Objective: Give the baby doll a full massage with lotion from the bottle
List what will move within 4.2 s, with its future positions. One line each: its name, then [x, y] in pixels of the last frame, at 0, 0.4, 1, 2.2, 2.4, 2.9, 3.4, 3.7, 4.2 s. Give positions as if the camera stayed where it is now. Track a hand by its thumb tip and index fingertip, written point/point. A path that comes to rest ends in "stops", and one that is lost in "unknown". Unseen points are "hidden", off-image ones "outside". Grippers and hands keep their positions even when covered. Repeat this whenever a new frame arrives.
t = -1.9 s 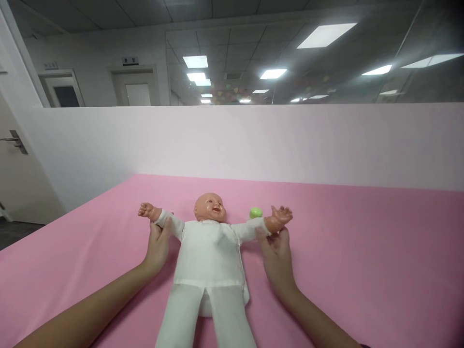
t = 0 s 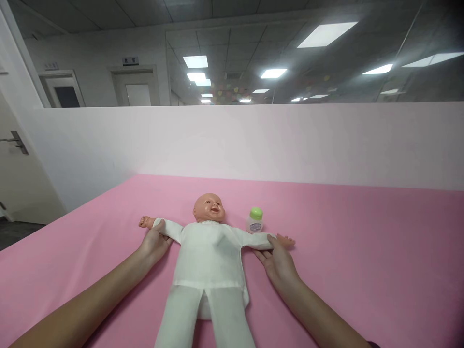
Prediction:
left hand: [165, 221]/[166, 220] [168, 218]/[163, 213] [189, 246]/[203, 239] [168, 224]/[167, 222] [168, 223]/[167, 221] [174, 220]/[169, 213] [188, 242]/[201, 225] [188, 238]/[197, 222] unknown
right hand: [267, 234]/[266, 234] [267, 230]/[273, 224] [242, 263]/[223, 250] [265, 233]/[264, 232] [265, 234]/[265, 230] [260, 226]/[269, 220] [239, 260]/[224, 246] [240, 257]/[230, 239] [266, 233]/[265, 231]

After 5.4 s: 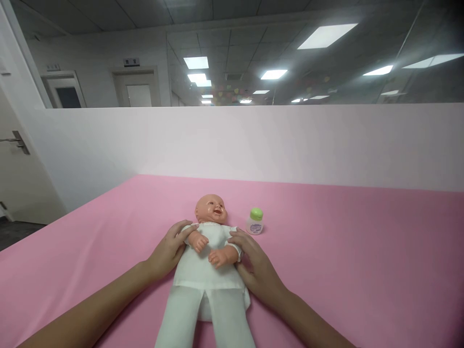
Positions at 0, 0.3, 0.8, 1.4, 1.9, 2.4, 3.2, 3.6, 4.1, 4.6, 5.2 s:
left hand: [183, 241]/[197, 227] [185, 240]/[198, 227] [182, 231]/[183, 215] [171, 227]/[168, 224] [176, 223]/[171, 212] [185, 241]/[198, 227] [172, 219]/[168, 215] unknown
right hand: [241, 262]/[227, 243] [242, 262]/[227, 243] [242, 246]/[240, 228] [264, 235]/[262, 233] [261, 230]/[267, 227] [241, 259]/[229, 245] [261, 228]/[267, 224] [266, 236]/[263, 235] [265, 234]/[264, 229] [247, 226]/[258, 214] [243, 228]/[243, 218]

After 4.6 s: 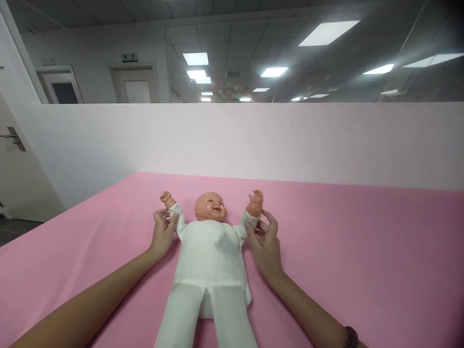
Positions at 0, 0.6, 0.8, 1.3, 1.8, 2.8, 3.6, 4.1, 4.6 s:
left hand: [177, 214]/[169, 212] [183, 219]/[181, 210] [180, 218]/[172, 209] [158, 204]/[158, 207] [149, 219]/[152, 227] stops
right hand: [248, 224]/[258, 212] [243, 226]/[244, 216] [246, 226]/[255, 212] [278, 218]/[276, 215] [278, 224]/[283, 237] [284, 231]/[286, 244] stops

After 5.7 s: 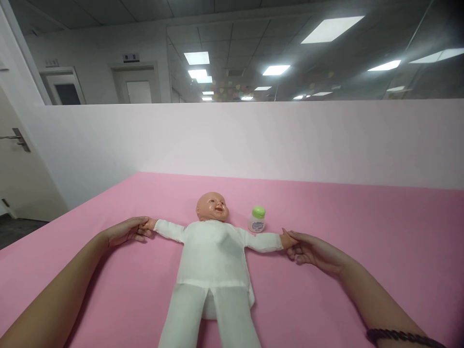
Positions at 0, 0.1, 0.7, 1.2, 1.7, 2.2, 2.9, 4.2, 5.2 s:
left hand: [150, 218]/[156, 226] [149, 219]/[156, 226] [151, 218]/[156, 226] [151, 222]/[156, 226] [151, 218]/[155, 227] [149, 220]/[156, 226] [154, 223]/[159, 219] [182, 228]/[187, 213] [185, 226]/[189, 219]
right hand: [285, 233]/[283, 244] [286, 234]/[284, 243] [284, 231]/[284, 246] [287, 235]/[283, 242] [284, 231]/[283, 246] [288, 236]/[282, 241] [283, 245]/[276, 235] [248, 235]/[245, 217] [248, 232]/[246, 219]

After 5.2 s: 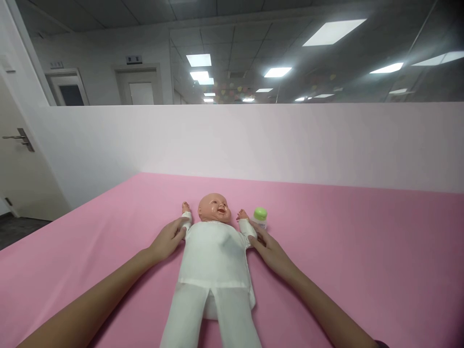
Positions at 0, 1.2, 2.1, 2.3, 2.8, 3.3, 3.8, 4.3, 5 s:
left hand: [186, 227]/[191, 220] [176, 251]/[178, 248] [174, 254]/[179, 254] [176, 250]/[181, 240] [184, 218]/[179, 211] [185, 219]/[188, 215] [185, 220]/[190, 216] [183, 216]/[181, 209] [175, 246]/[181, 230]
right hand: [249, 234]/[247, 220] [262, 273]/[255, 262] [259, 276]/[252, 269] [258, 258]/[247, 240] [259, 222]/[261, 219] [250, 226]/[252, 216] [246, 229]/[247, 219] [251, 227]/[256, 212] [266, 262]/[255, 245]

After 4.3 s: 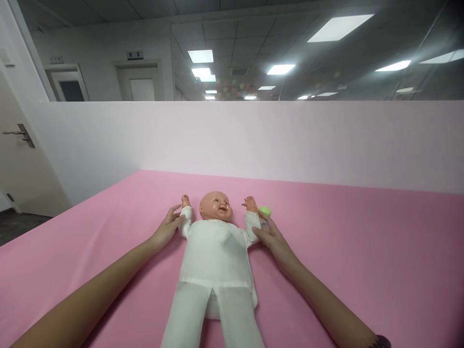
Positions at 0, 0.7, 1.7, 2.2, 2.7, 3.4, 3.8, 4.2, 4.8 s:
left hand: [184, 214]/[182, 206] [176, 244]/[182, 228] [173, 254]/[179, 241] [182, 215]/[176, 206] [189, 222]/[190, 210] [178, 211]/[176, 205] [179, 225]/[183, 215] [175, 258]/[179, 247] [173, 257]/[181, 252]
right hand: [254, 225]/[258, 211] [268, 262]/[257, 244] [265, 272]/[252, 260] [254, 228]/[251, 221] [253, 226]/[251, 220] [256, 224]/[254, 216] [261, 243]/[253, 217] [270, 274]/[259, 260] [258, 277]/[252, 268]

